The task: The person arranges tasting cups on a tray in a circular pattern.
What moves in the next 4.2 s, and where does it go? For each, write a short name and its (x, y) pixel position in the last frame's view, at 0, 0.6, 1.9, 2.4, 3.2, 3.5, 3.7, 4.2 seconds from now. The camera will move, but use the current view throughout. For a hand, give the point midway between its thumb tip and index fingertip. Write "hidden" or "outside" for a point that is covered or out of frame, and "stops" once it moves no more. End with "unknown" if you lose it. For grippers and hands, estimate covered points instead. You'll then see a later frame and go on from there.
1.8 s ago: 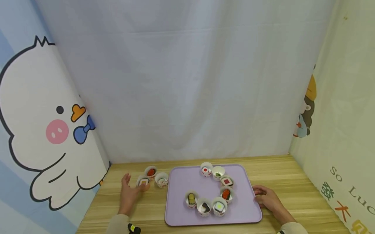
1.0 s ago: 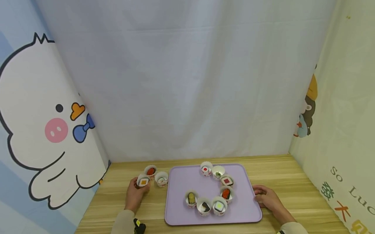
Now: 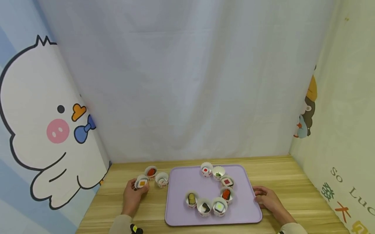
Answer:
white paper cup with orange-centered sushi roll: (141, 183) (146, 175) (175, 179) (182, 182) (186, 184) stops
left hand: (143, 178) (147, 172) (176, 175) (182, 179) (185, 179) (185, 180) (185, 180) (182, 180)

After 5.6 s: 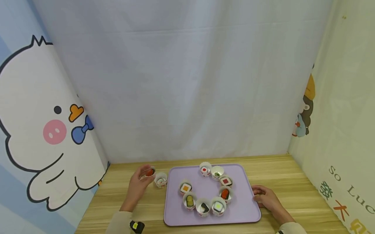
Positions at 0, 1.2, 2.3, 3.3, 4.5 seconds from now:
white paper cup with red roe sushi: (150, 172) (149, 173) (150, 174) (145, 171) (172, 164)
left hand: (152, 167) (146, 169) (151, 171) (148, 168) (173, 161)

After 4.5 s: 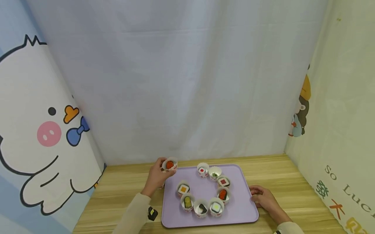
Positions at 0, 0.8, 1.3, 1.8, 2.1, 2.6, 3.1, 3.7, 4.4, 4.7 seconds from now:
white paper cup with red roe sushi: (169, 165) (185, 166) (187, 172) (187, 175) (188, 177) stops
left hand: (171, 162) (185, 164) (187, 169) (187, 172) (188, 172) (188, 173) (186, 171) (175, 162) (160, 163) (155, 166)

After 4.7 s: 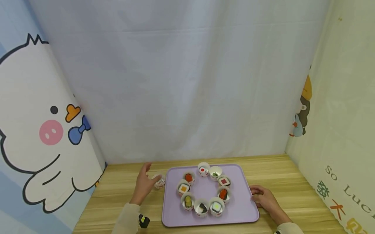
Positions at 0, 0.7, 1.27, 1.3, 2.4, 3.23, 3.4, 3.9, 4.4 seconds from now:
white paper cup with white sushi piece: (159, 181) (158, 180) (158, 180) (158, 180) (157, 173) (176, 165) (181, 163) (190, 163) (193, 165)
left hand: (156, 166) (157, 173) (160, 177) (160, 177) (159, 170) (176, 162) (181, 161) (189, 162) (192, 164)

